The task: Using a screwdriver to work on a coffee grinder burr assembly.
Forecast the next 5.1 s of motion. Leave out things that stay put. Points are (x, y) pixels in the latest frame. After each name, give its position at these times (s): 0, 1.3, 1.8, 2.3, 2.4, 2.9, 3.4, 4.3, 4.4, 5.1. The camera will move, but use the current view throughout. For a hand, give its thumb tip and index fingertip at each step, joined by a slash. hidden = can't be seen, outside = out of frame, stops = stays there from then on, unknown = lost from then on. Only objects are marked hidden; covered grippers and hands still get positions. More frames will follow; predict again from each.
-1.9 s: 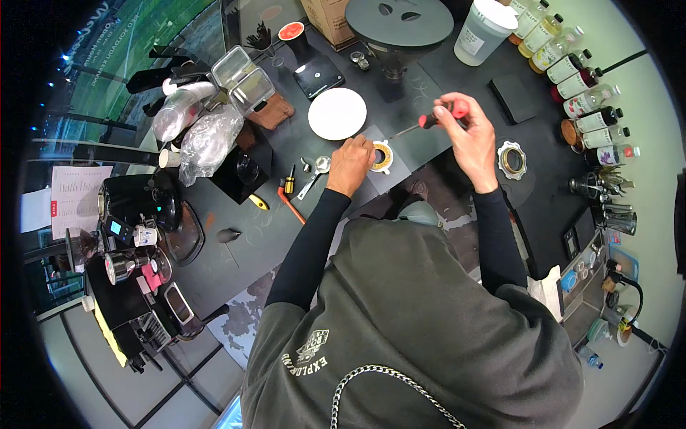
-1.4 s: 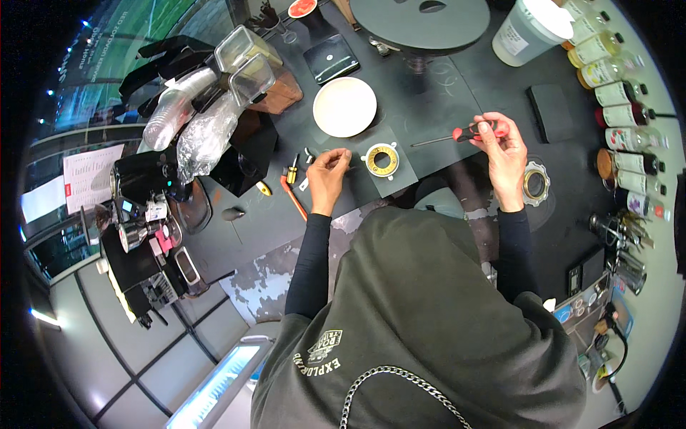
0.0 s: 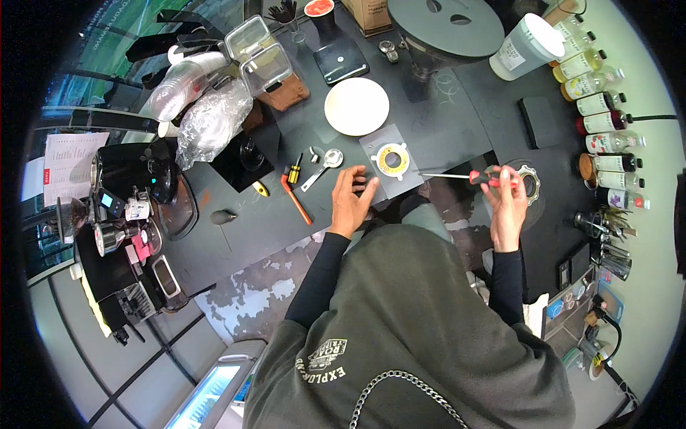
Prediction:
red and black screwdriver: (472, 177) (508, 250) (515, 258) (522, 249) (521, 242) (476, 193) (443, 181) (433, 163) (431, 159) (417, 140)
gold burr in metal carrier: (392, 160) (390, 157) (387, 153) (383, 151) (383, 150) (391, 152) (395, 155) stops
left hand: (375, 180)/(363, 170) (381, 162)/(386, 139) (370, 158)/(378, 138) (392, 162)/(367, 131) (394, 162)/(366, 132) (396, 170)/(378, 138) (405, 174)/(383, 139) (405, 172)/(388, 142) stops
right hand: (507, 172)/(502, 168) (539, 254)/(533, 246) (542, 261)/(536, 253) (550, 253)/(545, 246) (551, 249)/(544, 241) (509, 213)/(494, 212) (455, 190)/(453, 190) (440, 167)/(449, 166) (441, 162)/(452, 164) (419, 137)/(440, 147)

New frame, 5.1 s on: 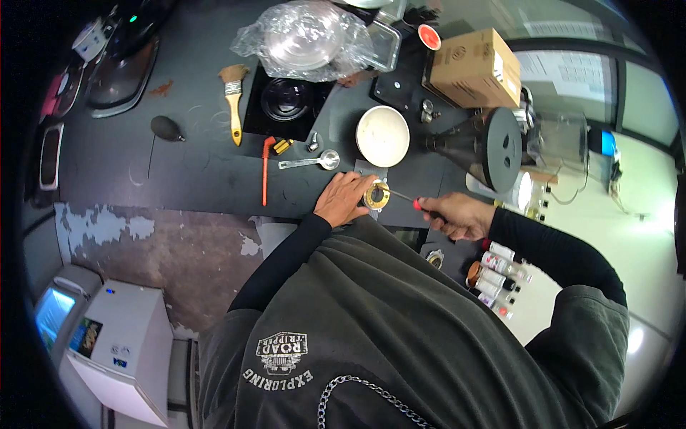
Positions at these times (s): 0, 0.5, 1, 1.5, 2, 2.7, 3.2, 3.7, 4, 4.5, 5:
red and black screwdriver: (414, 202) (409, 206) (411, 207) (410, 208) (417, 202) (417, 199) (419, 201) (416, 208) (415, 211) (424, 209) (428, 208)
left hand: (364, 208)/(375, 177) (357, 207)/(372, 179) (363, 208)/(376, 184) (363, 197)/(376, 182) (363, 202)/(376, 181) (363, 200)/(375, 181) (364, 199)/(379, 179) (369, 197)/(377, 179) stops
right hand: (417, 202)/(428, 219) (417, 212)/(419, 224) (415, 205)/(432, 229) (414, 208)/(433, 228) (417, 208)/(437, 216) (417, 209)/(440, 212) (421, 207)/(441, 210) (417, 209)/(432, 233) (414, 217)/(433, 234) (421, 221)/(446, 223) (422, 214)/(448, 217)

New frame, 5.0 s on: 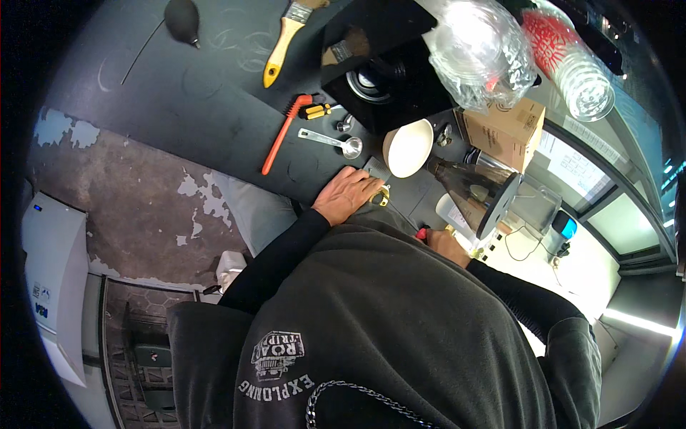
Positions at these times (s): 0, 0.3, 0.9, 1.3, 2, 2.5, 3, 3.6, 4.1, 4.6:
red and black screwdriver: (417, 228) (421, 218) (417, 214) (423, 215) (410, 224) (411, 222) (412, 225) (413, 220) (415, 221) (418, 218)
left hand: (364, 191)/(381, 178) (365, 188)/(382, 176) (362, 203)/(382, 175) (358, 204)/(381, 176) (355, 208)/(376, 179) (355, 208)/(375, 180) (362, 211)/(378, 182) (359, 208)/(377, 180) stops
right hand: (413, 233)/(430, 241) (422, 228)/(437, 229) (426, 230)/(426, 215) (431, 226)/(434, 206) (415, 226)/(415, 248) (416, 224)/(420, 246) (414, 226)/(423, 247) (413, 226)/(427, 237) (413, 226)/(430, 237) (416, 232)/(432, 234)

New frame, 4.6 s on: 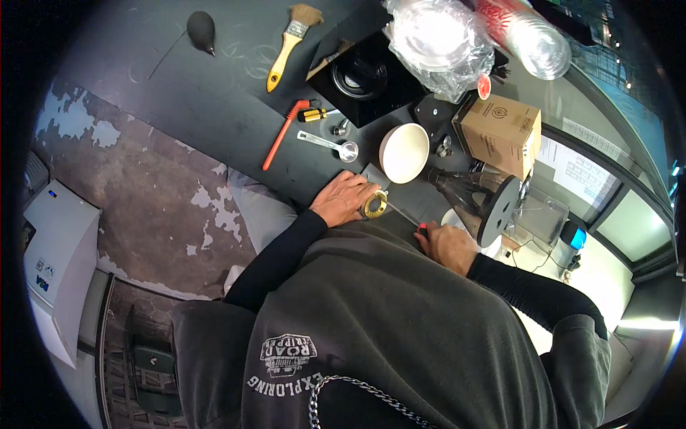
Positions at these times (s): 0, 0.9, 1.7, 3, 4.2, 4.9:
red and black screwdriver: (418, 225) (396, 256) (383, 250) (356, 268) (369, 281) (372, 273)
left hand: (361, 216)/(380, 189) (353, 212)/(374, 180) (344, 209)/(366, 174) (336, 234)/(339, 227) (410, 228)/(407, 228) (360, 217)/(373, 190)
right hand: (415, 239)/(433, 243) (395, 271)/(384, 278) (385, 263)/(372, 262) (362, 284)/(358, 274) (364, 297)/(367, 287) (368, 290)/(366, 282)

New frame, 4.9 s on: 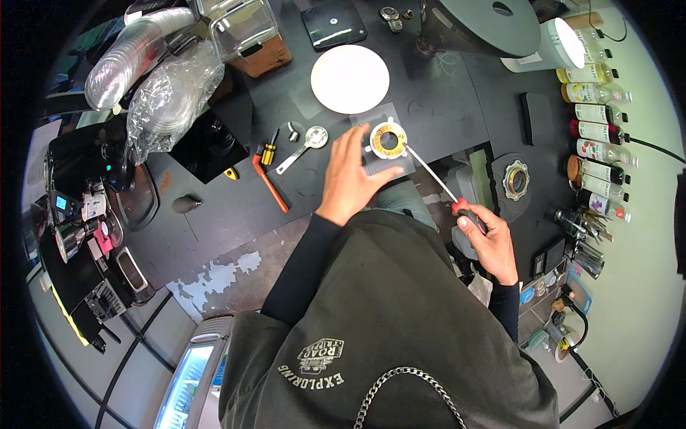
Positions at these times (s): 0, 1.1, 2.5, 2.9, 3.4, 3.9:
red and black screwdriver: (453, 199) (474, 189) (468, 194) (461, 193) (454, 195) (450, 200)
gold burr in metal carrier: (388, 140) (415, 191) (398, 142) (391, 147) stops
left hand: (390, 163)/(368, 134) (414, 225)/(402, 132) (411, 157)/(384, 127) (401, 165)/(373, 128) (361, 134)/(361, 126) (356, 135)/(353, 128)
right hand: (458, 222)/(460, 211) (479, 214)/(476, 202) (474, 214)/(473, 209) (469, 214)/(470, 208) (461, 218)/(462, 209) (456, 220)/(456, 213)

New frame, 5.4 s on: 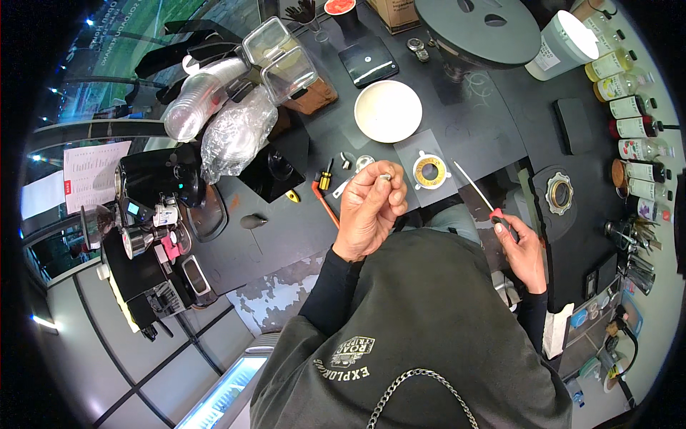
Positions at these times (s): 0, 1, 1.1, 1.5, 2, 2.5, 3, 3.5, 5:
red and black screwdriver: (491, 209) (499, 212) (499, 214) (496, 216) (502, 217) (502, 221) (493, 210) (487, 206) (481, 175)
small metal screw: (386, 177) hidden hidden hidden hidden (389, 110) stops
left hand: (380, 180)/(390, 175) (406, 158)/(402, 153) (411, 155)/(408, 150) (414, 158)/(411, 151) (403, 149)/(399, 146) (377, 144)/(372, 156) (435, 190)/(404, 148) (443, 187)/(417, 149) (439, 195)/(408, 154)
right hand: (497, 227)/(497, 222) (502, 232)/(503, 227) (503, 234)/(503, 229) (500, 235)/(501, 230) (504, 237)/(506, 232) (506, 240)/(507, 235) (500, 234)/(501, 222) (495, 228)/(497, 218) (493, 195)/(492, 188)

